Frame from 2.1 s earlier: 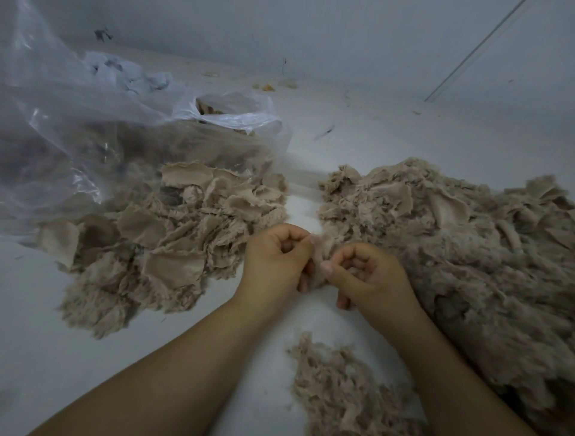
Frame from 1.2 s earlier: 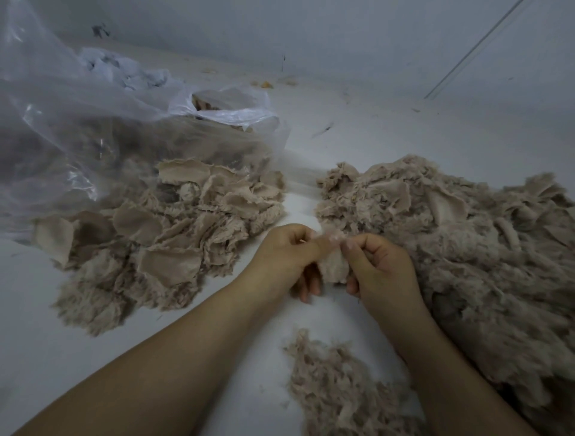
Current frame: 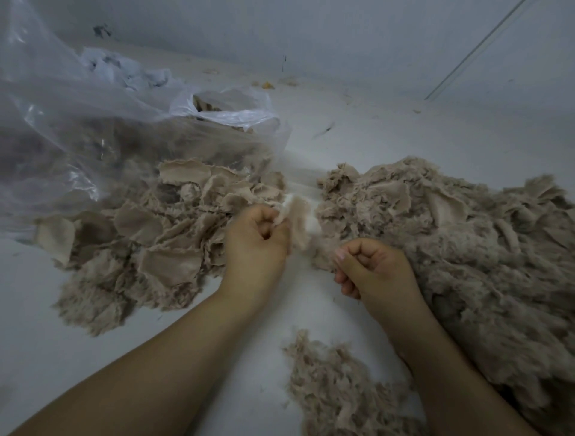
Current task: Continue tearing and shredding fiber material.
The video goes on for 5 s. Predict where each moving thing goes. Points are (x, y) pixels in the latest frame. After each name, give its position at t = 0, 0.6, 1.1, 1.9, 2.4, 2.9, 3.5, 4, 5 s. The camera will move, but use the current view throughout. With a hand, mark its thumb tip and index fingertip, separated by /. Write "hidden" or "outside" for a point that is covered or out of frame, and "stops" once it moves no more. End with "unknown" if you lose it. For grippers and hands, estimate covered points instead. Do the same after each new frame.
beige fabric scrap: (297, 222) (266, 249) hidden hidden hidden hidden hidden hidden hidden
beige fabric scrap: hidden (346, 258) (328, 240) (300, 225) (334, 246) (329, 244) (231, 210) hidden hidden
beige fabric scrap: hidden hidden hidden hidden hidden hidden (319, 265) (324, 261) (323, 248)
left hand: (284, 222)/(282, 230) (338, 267)/(329, 266) (300, 223)/(303, 237) (288, 221)/(289, 227) (322, 234)/(321, 245) (321, 233)/(320, 249) (241, 241)/(245, 229) (307, 256)/(319, 242) (319, 246)/(320, 252)
right hand: (336, 249)/(335, 264) (359, 237)/(353, 247) (340, 249)/(337, 233) (349, 253)/(346, 237) (331, 244)/(329, 271) (336, 248)/(339, 276) (334, 251)/(333, 254) (319, 272)/(321, 254) (334, 239)/(327, 236)

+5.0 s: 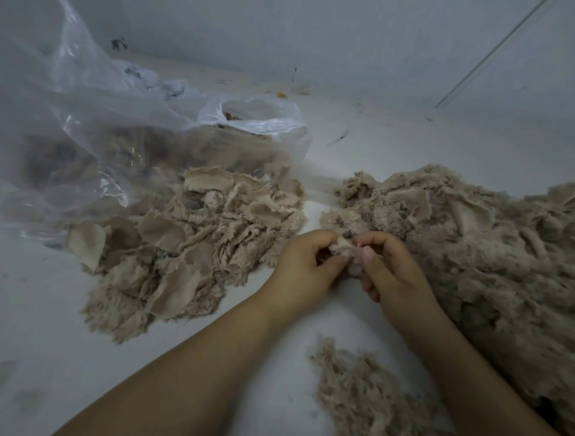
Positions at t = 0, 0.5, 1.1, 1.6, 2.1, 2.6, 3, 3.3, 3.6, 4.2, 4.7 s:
beige fabric scrap: (348, 255) (336, 244) (343, 242) (349, 268) (352, 285) (353, 281) (348, 256) (350, 256) (336, 245) (276, 244) hidden
beige fabric scrap: hidden hidden hidden hidden hidden hidden hidden hidden hidden (356, 260) (343, 256)
left hand: (343, 253)/(344, 259) (329, 229)/(334, 240) (335, 240)/(347, 245) (348, 257)/(347, 251) (352, 273)/(350, 258) (348, 266)/(345, 272) (338, 239)/(337, 252) (324, 217)/(337, 247) (324, 233)/(319, 251) (338, 259)/(352, 245) (309, 247)/(332, 225)
right hand: (360, 247)/(352, 244) (356, 255)/(347, 238) (364, 249)/(355, 236) (369, 261)/(354, 238) (352, 258)/(351, 251) (373, 248)/(370, 248) (345, 260)/(347, 290) (350, 263)/(354, 285) (367, 249)/(355, 280) (378, 242)/(364, 237) (363, 250)/(353, 244)

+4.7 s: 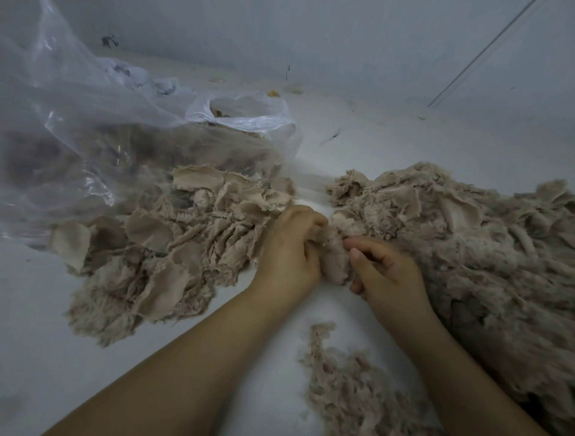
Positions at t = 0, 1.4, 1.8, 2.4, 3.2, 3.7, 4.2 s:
beige fabric scrap: (333, 254) (344, 264) (321, 251) (331, 247) (265, 214) (271, 246) hidden
beige fabric scrap: hidden hidden hidden (342, 279) (342, 279) (351, 271) (323, 239)
left hand: (300, 245)/(322, 223) (344, 260)/(345, 246) (317, 235)/(316, 241) (325, 234)/(327, 245) (264, 231)/(266, 233) (354, 280)/(338, 280) (321, 236)/(313, 240)
right hand: (353, 248)/(343, 242) (349, 254)/(338, 249) (368, 254)/(354, 244) (360, 244)/(355, 229) (364, 248)/(350, 248) (365, 246)/(348, 257) (362, 249)/(352, 247)

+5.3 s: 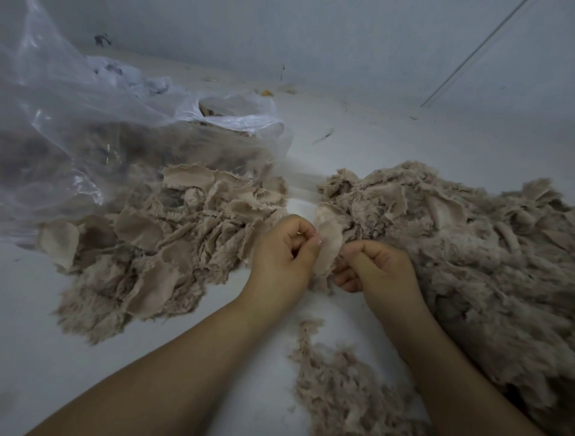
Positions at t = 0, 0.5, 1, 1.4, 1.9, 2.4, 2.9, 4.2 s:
beige fabric scrap: (327, 245) (321, 237) (319, 237) (317, 240) (254, 244) (254, 244) (254, 244) hidden
beige fabric scrap: hidden hidden hidden hidden (332, 224) (337, 262) (332, 257) (336, 256)
left hand: (317, 236)/(314, 247) (306, 227)/(305, 240) (307, 228)/(305, 239) (304, 228)/(301, 238) (304, 264)/(311, 258) (321, 252)/(331, 255) (331, 263)/(325, 246) (336, 249)/(329, 260)
right hand: (343, 248)/(335, 257) (322, 256)/(322, 276) (327, 255)/(320, 276) (336, 250)/(326, 265) (343, 244)/(335, 264) (341, 264)/(328, 234) (343, 260)/(334, 237) (349, 247)/(344, 272)

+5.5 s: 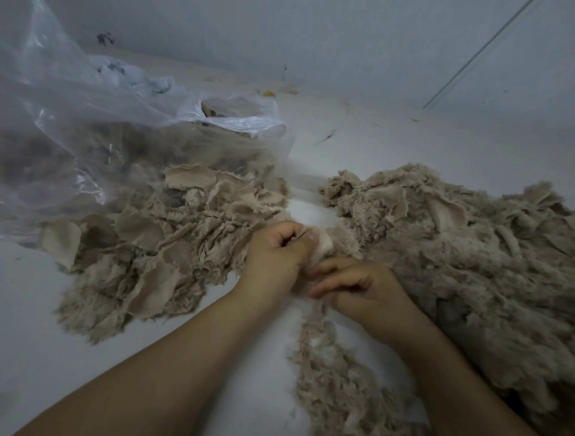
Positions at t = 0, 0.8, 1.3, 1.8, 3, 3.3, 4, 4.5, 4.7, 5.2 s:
beige fabric scrap: (317, 245) (267, 225) (264, 237) (264, 237) (264, 237) (264, 237) (264, 237) hidden hidden hidden
beige fabric scrap: (345, 243) (345, 243) (343, 245) (345, 242) (346, 255) (345, 257) (333, 238) (302, 222) (271, 218) (266, 229)
beige fabric scrap: hidden hidden hidden hidden hidden hidden hidden (325, 235) (325, 235) (322, 247)
left hand: (313, 230)/(296, 257) (268, 232)/(266, 237) (325, 258)/(332, 260) (312, 259)/(319, 268) (344, 252)/(340, 261) (348, 254)/(329, 249) (329, 241)/(321, 248) (301, 222)/(290, 229) (268, 234)/(264, 224) (325, 227)/(321, 234)
right hand: (324, 293)/(308, 290) (358, 243)/(352, 238) (346, 252)/(350, 228) (360, 239)/(355, 254) (353, 246)/(356, 239) (362, 244)/(357, 234) (326, 257)/(337, 243) (305, 300)/(304, 290) (326, 265)/(323, 248) (330, 260)/(328, 237)

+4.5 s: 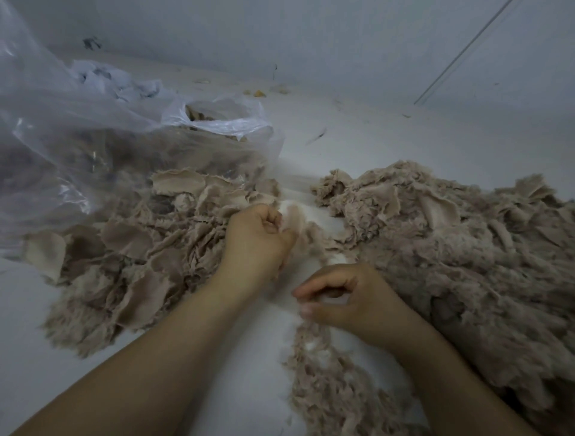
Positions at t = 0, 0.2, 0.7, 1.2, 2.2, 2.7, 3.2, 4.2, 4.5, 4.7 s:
beige fabric scrap: (292, 225) (261, 221) (256, 232) (251, 243) stops
beige fabric scrap: (317, 238) (317, 238) (314, 248) (319, 243) (329, 253) (329, 257) (333, 256) (330, 244) stops
left hand: (293, 224)/(281, 231) (260, 238)/(255, 227) (317, 228)/(313, 236) (332, 242)/(314, 247) (318, 248)/(334, 246) (336, 249)/(328, 250) (327, 261)/(326, 259) (330, 245)/(319, 260) (326, 240)/(324, 254) (324, 241)/(318, 259)
right hand: (298, 304)/(297, 293) (319, 267)/(315, 250) (322, 262)/(321, 238) (327, 256)/(328, 239) (326, 262)/(324, 233) (337, 243)/(330, 262) (329, 251)/(329, 255) (330, 251)/(327, 267) (319, 265)/(322, 266) (325, 267)/(327, 276)

